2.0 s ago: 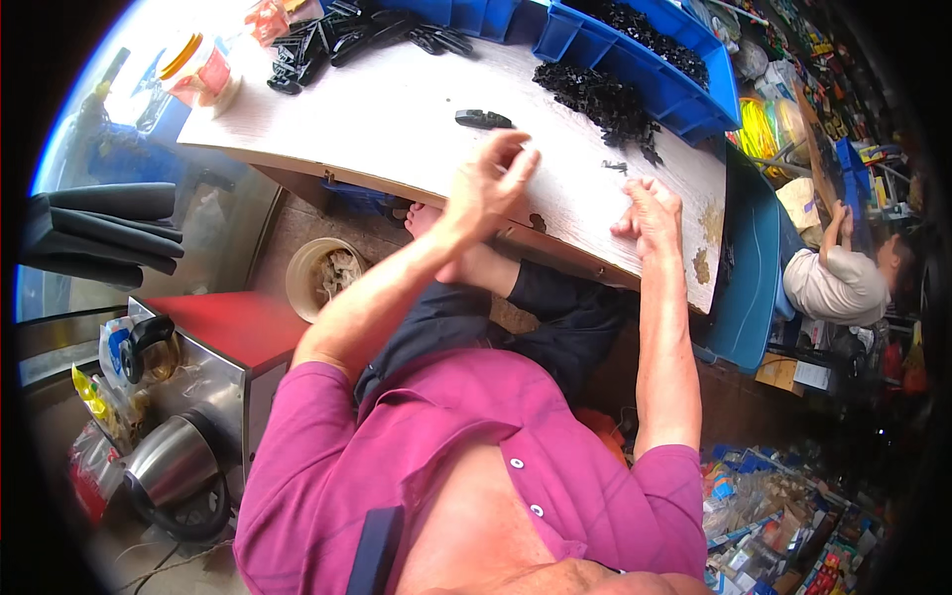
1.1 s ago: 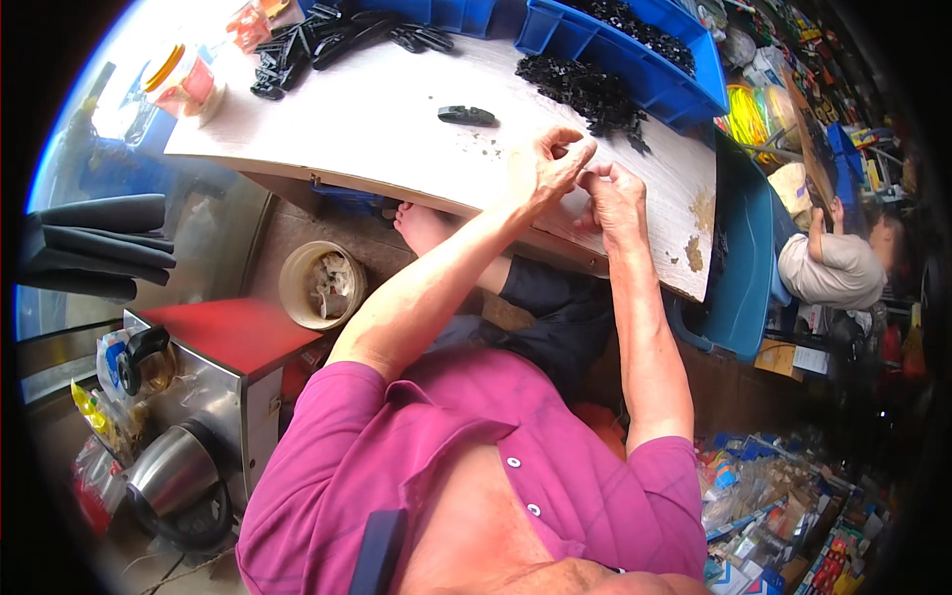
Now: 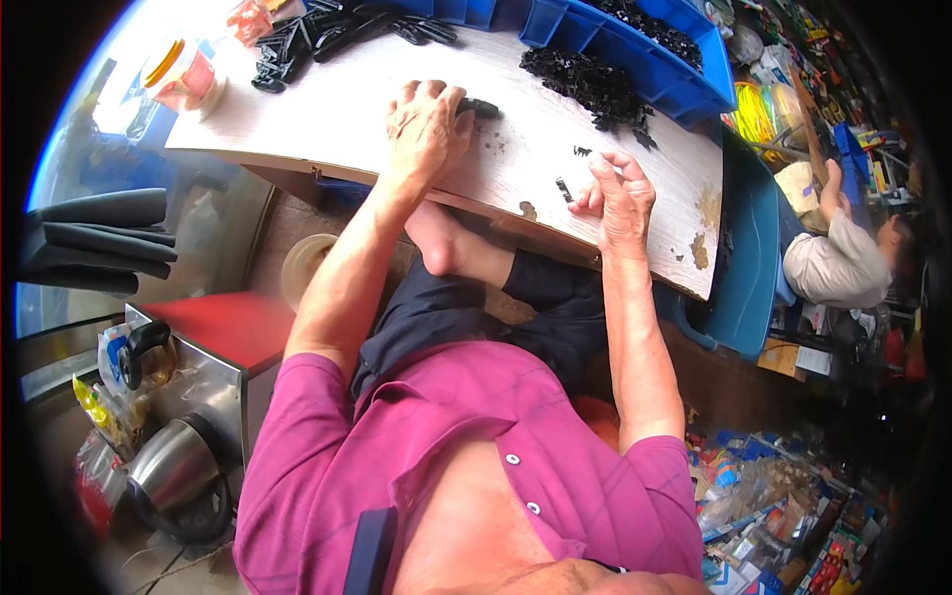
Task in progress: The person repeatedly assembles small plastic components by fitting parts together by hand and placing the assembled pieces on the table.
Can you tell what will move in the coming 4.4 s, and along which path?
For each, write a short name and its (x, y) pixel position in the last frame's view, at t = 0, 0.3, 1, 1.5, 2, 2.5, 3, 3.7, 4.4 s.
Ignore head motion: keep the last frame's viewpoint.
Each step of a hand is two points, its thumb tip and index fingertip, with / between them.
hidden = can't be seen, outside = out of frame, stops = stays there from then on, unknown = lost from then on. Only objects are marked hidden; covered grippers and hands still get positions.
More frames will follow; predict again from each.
black oblong plastic shell: (472, 109) (520, 127) (568, 164) (571, 162) (708, 201) hidden hidden hidden hidden
black oblong plastic shell: hidden hidden hidden hidden hidden hidden hidden (446, 106) (480, 123)
small black plastic clip: (564, 189) (564, 189) hidden hidden (562, 163) (566, 162) (573, 170) stops
left hand: (470, 109)/(461, 84) (521, 136)/(518, 118) (570, 152)/(571, 152) (569, 152)/(571, 149) (545, 175)/(551, 165) (547, 178)/(556, 161) (421, 47)/(428, 28) (460, 126)/(455, 105) (473, 142)/(469, 129)
right hand: (595, 162)/(596, 159) (604, 156)/(602, 150) (584, 155)/(584, 156) (587, 147)/(579, 167) (723, 205)/(706, 208) (581, 168)/(584, 167) (593, 169)/(592, 172) stops

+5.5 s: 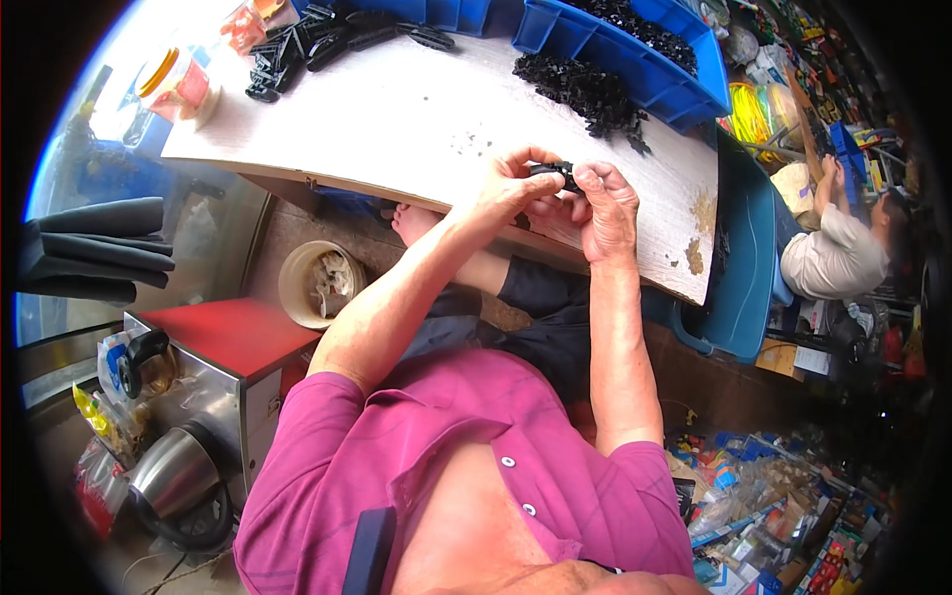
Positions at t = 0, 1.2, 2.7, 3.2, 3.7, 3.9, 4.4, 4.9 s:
black oblong plastic shell: (552, 173) (661, 180) hidden hidden hidden hidden hidden hidden
black oblong plastic shell: hidden hidden (462, 82) (470, 81) (550, 148) (565, 162) (569, 169) (563, 169)
small black plastic clip: hidden hidden (590, 167) (577, 159) (590, 145) (578, 155) hidden hidden
left hand: (562, 180)/(565, 164) (439, 54)/(447, 27) (593, 150)/(588, 159) (488, 96)/(470, 73) (547, 153)/(547, 137) (568, 172)/(571, 154) (570, 155)/(566, 156) (561, 155)/(558, 157)
right hand: (581, 171)/(581, 170) (679, 189)/(658, 205) (597, 164)/(594, 169) (589, 172)/(589, 163) (603, 158)/(600, 153) (592, 164)/(594, 161) (584, 161)/(586, 156) (581, 159)/(569, 178)

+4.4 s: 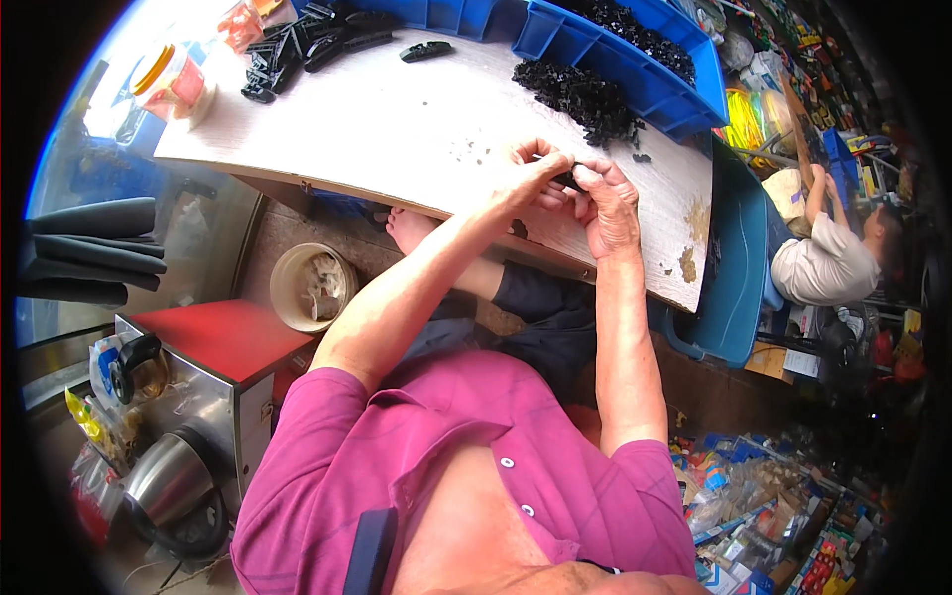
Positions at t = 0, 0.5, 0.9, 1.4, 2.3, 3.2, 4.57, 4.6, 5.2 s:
black oblong plastic shell: (565, 176) (559, 176) (564, 168) (559, 169) (557, 167) (570, 184) (569, 208) stops
left hand: (567, 163)/(563, 163) (558, 163)/(555, 165) (558, 157)/(556, 159) (556, 156)/(557, 158) (559, 178)/(565, 156) (571, 189)/(569, 175) (578, 205)/(571, 185) (578, 204)/(571, 185) (576, 191)/(570, 188)
right hand: (581, 169)/(583, 164) (578, 166)/(565, 186) (595, 163)/(569, 183) (586, 161)/(564, 174) (597, 165)/(573, 183) (587, 171)/(579, 179) (587, 168)/(571, 181) stops

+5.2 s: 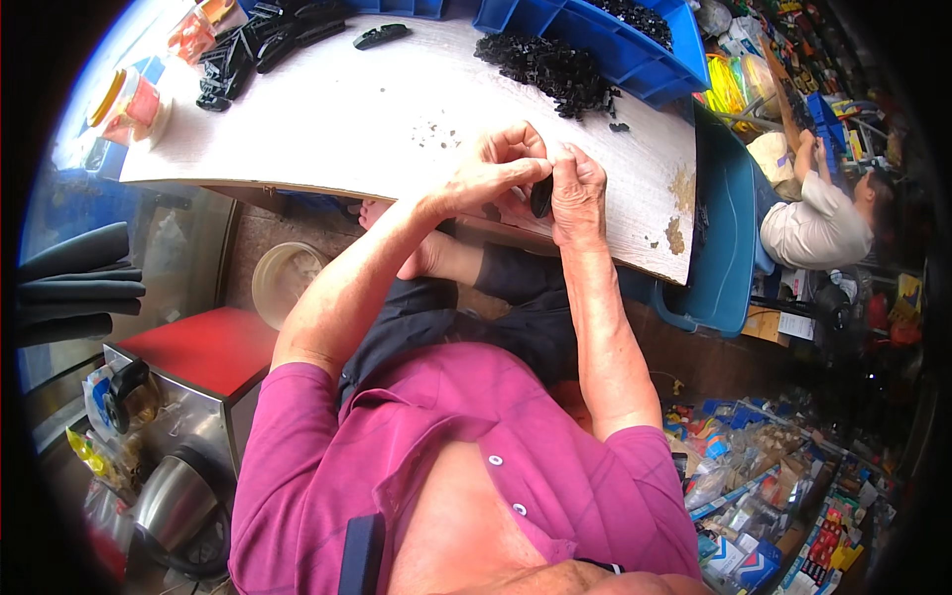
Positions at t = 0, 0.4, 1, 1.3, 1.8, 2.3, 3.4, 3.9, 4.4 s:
black oblong plastic shell: (541, 192) (539, 183) (539, 184) (541, 184) (538, 184) (536, 179) (519, 156) (531, 169) (531, 143)
small black plastic clip: hidden hidden hidden hidden hidden hidden hidden (540, 159) (542, 137)
left hand: (549, 168)/(543, 165) (544, 146)/(540, 160) (544, 158)/(535, 169) (540, 180)/(537, 182) (540, 155)/(535, 171) (538, 160)/(536, 159) (530, 168)/(528, 146) (543, 174)/(540, 166) (543, 151)/(523, 123)
right hand: (556, 144)/(542, 163) (559, 142)/(543, 157) (560, 141)/(544, 153) (568, 140)/(549, 161) (564, 138)/(543, 155) (563, 136)/(550, 161) (542, 160)/(543, 151) (560, 160)/(561, 153) (553, 146)/(553, 143)

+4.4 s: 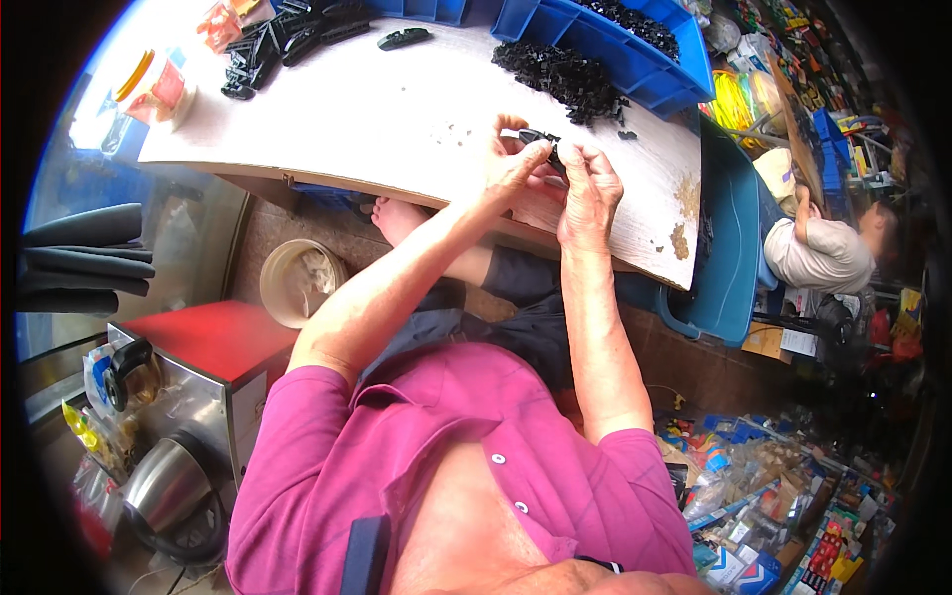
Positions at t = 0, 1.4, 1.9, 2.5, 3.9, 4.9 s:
black oblong plastic shell: (543, 146) (548, 130) (516, 124) (542, 159) (561, 160) hidden
left hand: (554, 153)/(536, 127) (540, 158)/(539, 127) (510, 137)/(511, 119) (553, 170)/(553, 155) (516, 121)/(502, 96) (495, 151)/(493, 134)
right hand: (563, 149)/(564, 147) (566, 144)/(566, 151) (579, 147)/(574, 152) (568, 161)/(572, 160) (590, 160)/(580, 179) (630, 144)/(631, 142)

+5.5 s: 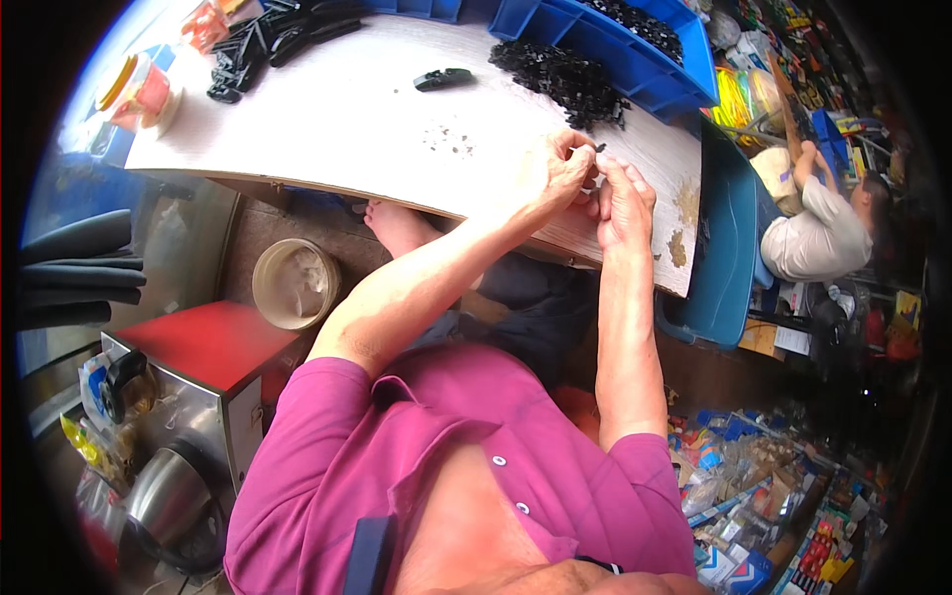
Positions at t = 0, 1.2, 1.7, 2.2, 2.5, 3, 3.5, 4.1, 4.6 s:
black oblong plastic shell: (443, 79) (534, 156) (542, 161) (538, 166) (566, 165) (696, 185) hidden hidden hidden
black oblong plastic shell: hidden hidden hidden hidden hidden (350, 35) (432, 88) stops
small black plastic clip: (599, 147) (550, 150) hidden hidden hidden hidden hidden hidden hidden
small black plastic clip: hidden hidden hidden hidden hidden hidden hidden (629, 122) (558, 140)
left hand: (590, 151)/(593, 153) (538, 168)/(537, 147) (542, 150)/(541, 149) (535, 145)/(531, 151) (475, 111)/(452, 83) (349, 52)/(348, 47) (404, 107)/(429, 83) (503, 168)/(503, 157) (553, 136)/(558, 134)
right hand: (601, 160)/(602, 165) (571, 148)/(570, 145) (561, 152)/(566, 153) (558, 147)/(547, 163) (592, 161)/(581, 182) (691, 186)/(677, 195) (637, 133)/(637, 135) (635, 128)/(634, 131) (573, 148)/(567, 152)

